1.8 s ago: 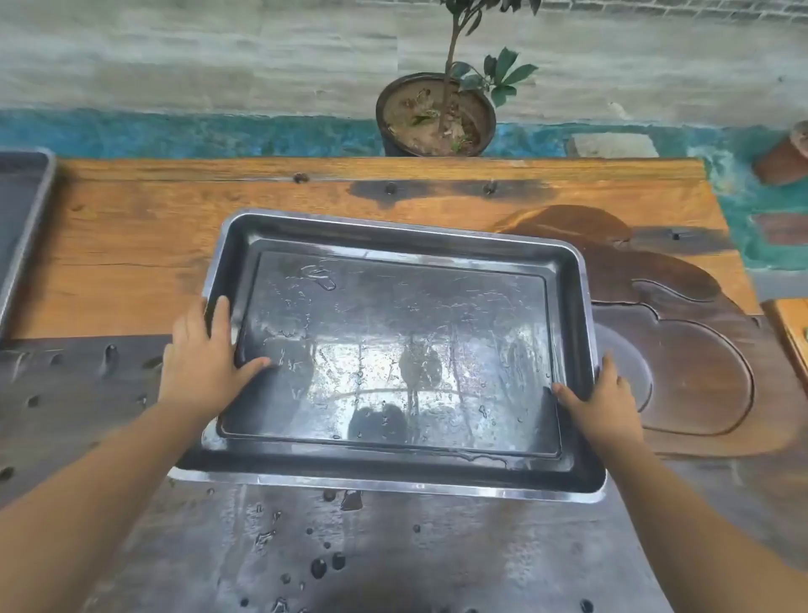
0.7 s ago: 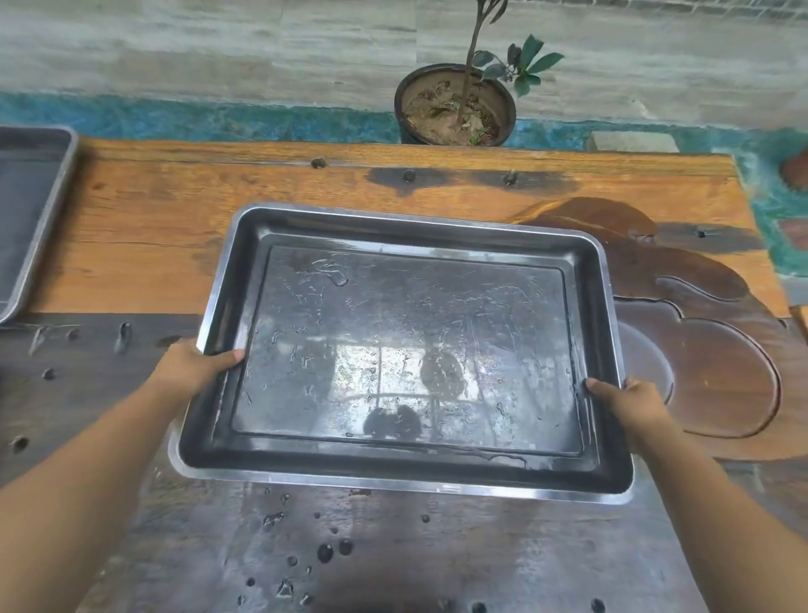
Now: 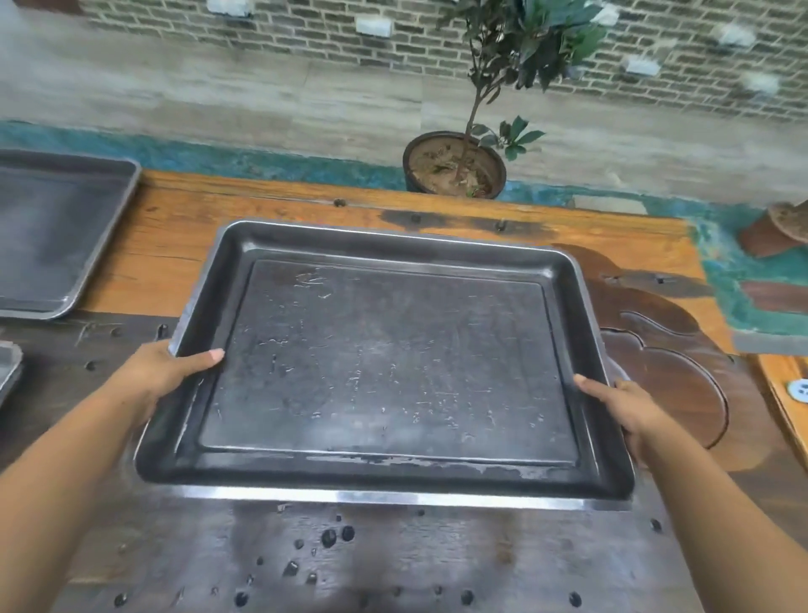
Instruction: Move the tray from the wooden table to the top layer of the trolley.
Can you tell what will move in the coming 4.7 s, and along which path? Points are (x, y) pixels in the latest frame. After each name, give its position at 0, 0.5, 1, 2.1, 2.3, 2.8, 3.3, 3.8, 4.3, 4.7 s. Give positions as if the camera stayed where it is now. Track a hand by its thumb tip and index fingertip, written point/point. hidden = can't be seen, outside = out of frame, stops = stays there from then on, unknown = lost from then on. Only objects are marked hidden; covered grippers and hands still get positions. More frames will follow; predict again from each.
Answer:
dark wet metal tray: (395, 358) (327, 364) (99, 567) hidden hidden hidden hidden hidden hidden hidden
left hand: (225, 356)/(214, 357) outside outside unknown
right hand: (570, 380)/(579, 390) (546, 299)/(537, 318) (352, 312)/(362, 307) outside unknown

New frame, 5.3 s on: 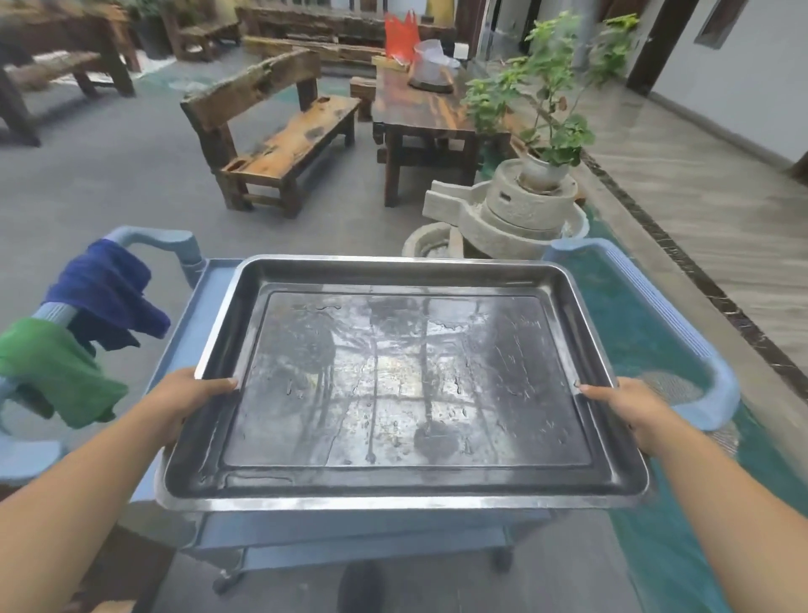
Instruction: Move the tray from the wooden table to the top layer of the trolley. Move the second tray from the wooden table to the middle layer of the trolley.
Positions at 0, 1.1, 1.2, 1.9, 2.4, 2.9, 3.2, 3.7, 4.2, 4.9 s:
dark wet metal tray: (404, 377) (393, 361) (393, 361) (393, 361) (386, 364) (384, 367) (384, 365) (383, 356) (378, 327) hidden
left hand: (242, 384)/(227, 384) (244, 363)/(241, 363) (243, 361)/(239, 364) (243, 363)/(228, 374) (233, 385)/(222, 397) (235, 399)/(225, 414) (234, 399)/(221, 411) (306, 319)/(285, 303) (482, 348)/(480, 335) outside
right hand: (576, 390)/(580, 389) (533, 365)/(537, 365) (534, 364)/(540, 366) (535, 362)/(545, 369) (521, 343)/(530, 348) (511, 327)/(527, 329) (510, 325)/(526, 328) (527, 327)/(548, 321) (660, 473)/(666, 482) unknown

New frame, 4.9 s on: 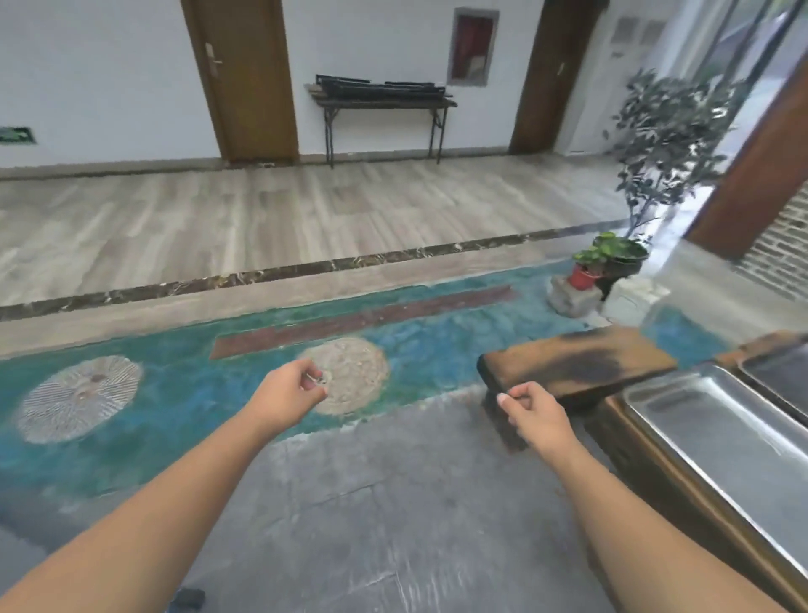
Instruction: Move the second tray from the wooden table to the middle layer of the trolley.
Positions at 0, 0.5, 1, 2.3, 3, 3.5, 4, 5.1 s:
shiny silver metal tray: (739, 461) (739, 461) (739, 461) (783, 506) (767, 510) (762, 491) (732, 428) (376, 443)
left hand: (326, 389)/(321, 381) (623, 404)/(616, 393) (709, 394)/(704, 386) (690, 398)/(681, 367) (672, 400)/(663, 383) (658, 382)/(653, 378) (616, 351)/(606, 348) (238, 551)/(248, 569)
right hand: (497, 397)/(508, 401) outside outside outside outside outside outside (479, 351)/(485, 346)

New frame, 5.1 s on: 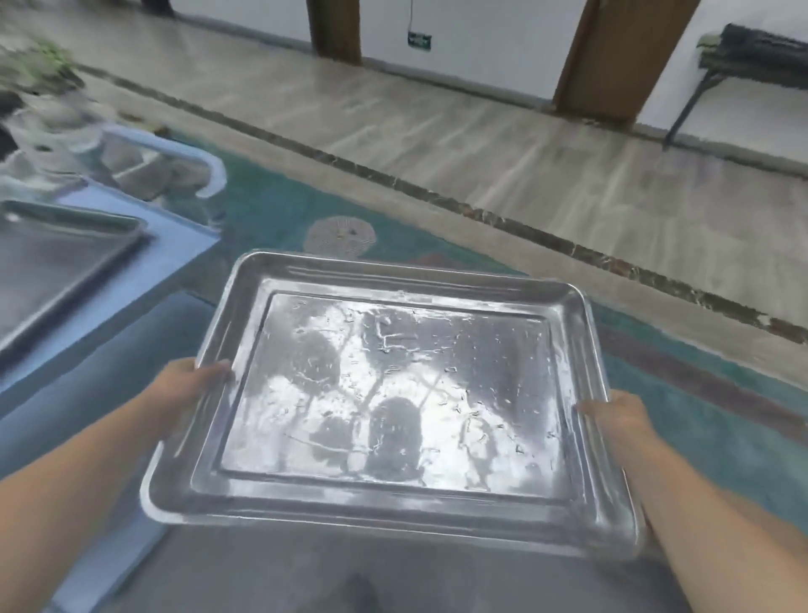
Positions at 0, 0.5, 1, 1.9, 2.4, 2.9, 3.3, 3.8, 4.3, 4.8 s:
shiny silver metal tray: (399, 396) (226, 382) (189, 433) (119, 447) (125, 431) (118, 429) (116, 425) (113, 431) (95, 426) (85, 425)
left hand: (232, 363)/(230, 380) (27, 477)/(23, 490) outside outside outside outside outside (45, 520)/outside (33, 509)/outside (31, 508)/outside
right hand: (574, 410)/(592, 412) (396, 322)/(407, 318) (325, 330)/(334, 320) (255, 355)/(255, 347) (217, 343)/(226, 323) (202, 342)/(210, 324) (197, 338)/(205, 329) (208, 370)/(217, 342) (190, 363)/(194, 345) (179, 356)/(179, 346)

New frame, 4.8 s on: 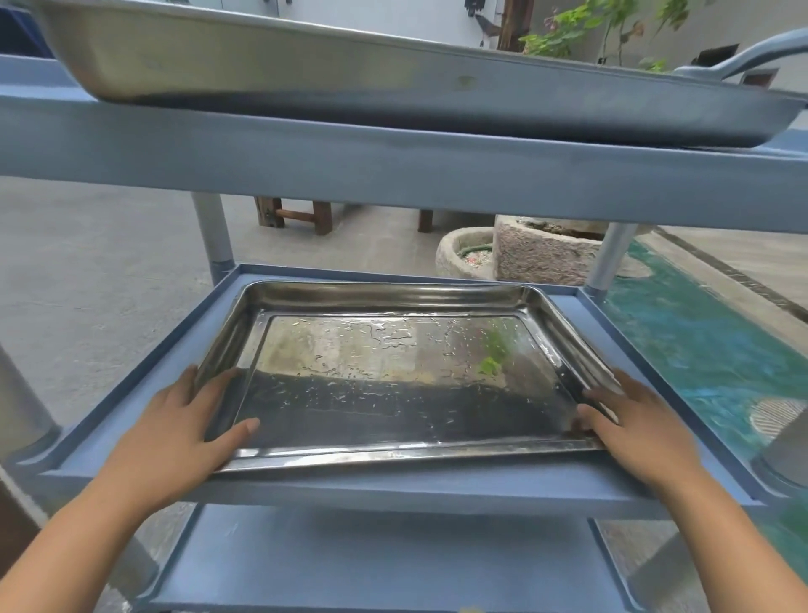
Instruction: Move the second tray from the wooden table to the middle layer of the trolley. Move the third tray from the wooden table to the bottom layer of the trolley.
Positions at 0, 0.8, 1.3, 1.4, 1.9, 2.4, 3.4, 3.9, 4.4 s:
shiny silver metal tray: (401, 375) (382, 365) (385, 361) (383, 359) (385, 359) (404, 329) hidden hidden hidden
left hand: (251, 420)/(234, 366) (262, 418)/(235, 370) (277, 425)/(243, 374) (278, 425)/(244, 375) (279, 426)/(244, 377) (304, 407)/(252, 380) unknown
right hand: (579, 407)/(581, 392) (573, 382)/(570, 365) (560, 363)/(558, 360) (560, 361)/(555, 361) (560, 360)/(559, 343) (563, 414)/(574, 383) unknown

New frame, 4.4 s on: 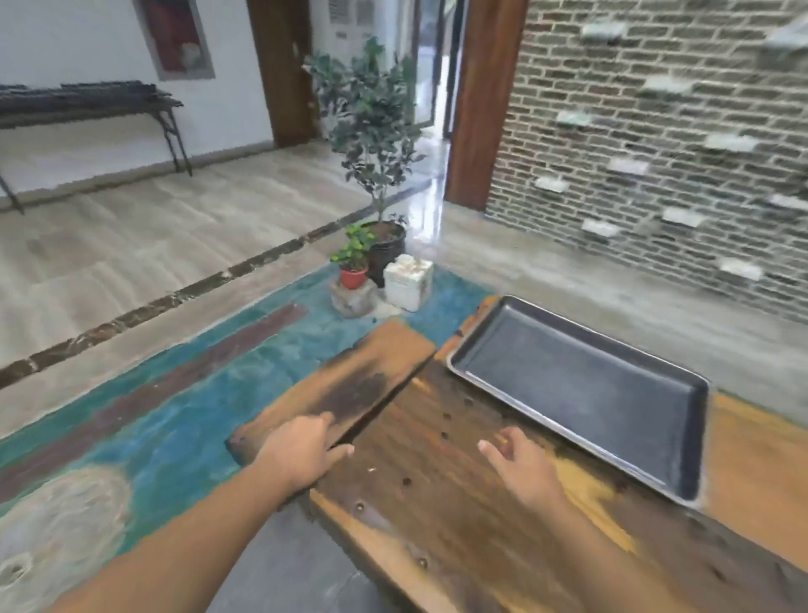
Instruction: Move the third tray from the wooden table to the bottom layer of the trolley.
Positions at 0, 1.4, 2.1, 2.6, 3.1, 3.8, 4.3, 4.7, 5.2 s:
dark matte metal tray: (583, 389) (582, 367) (576, 373) (523, 335) (340, 317) outside outside hidden hidden
left hand: (355, 446)/(331, 430) (496, 363)/(483, 330) (487, 372)/(465, 331) (426, 347)/(393, 300) (237, 371)/(163, 329) outside unknown
right hand: (479, 441)/(497, 434) (661, 469)/(712, 455) (658, 466)/(711, 453) (622, 411)/(673, 381) (463, 349)/(490, 308) (125, 398)/(139, 334) outside outside outside

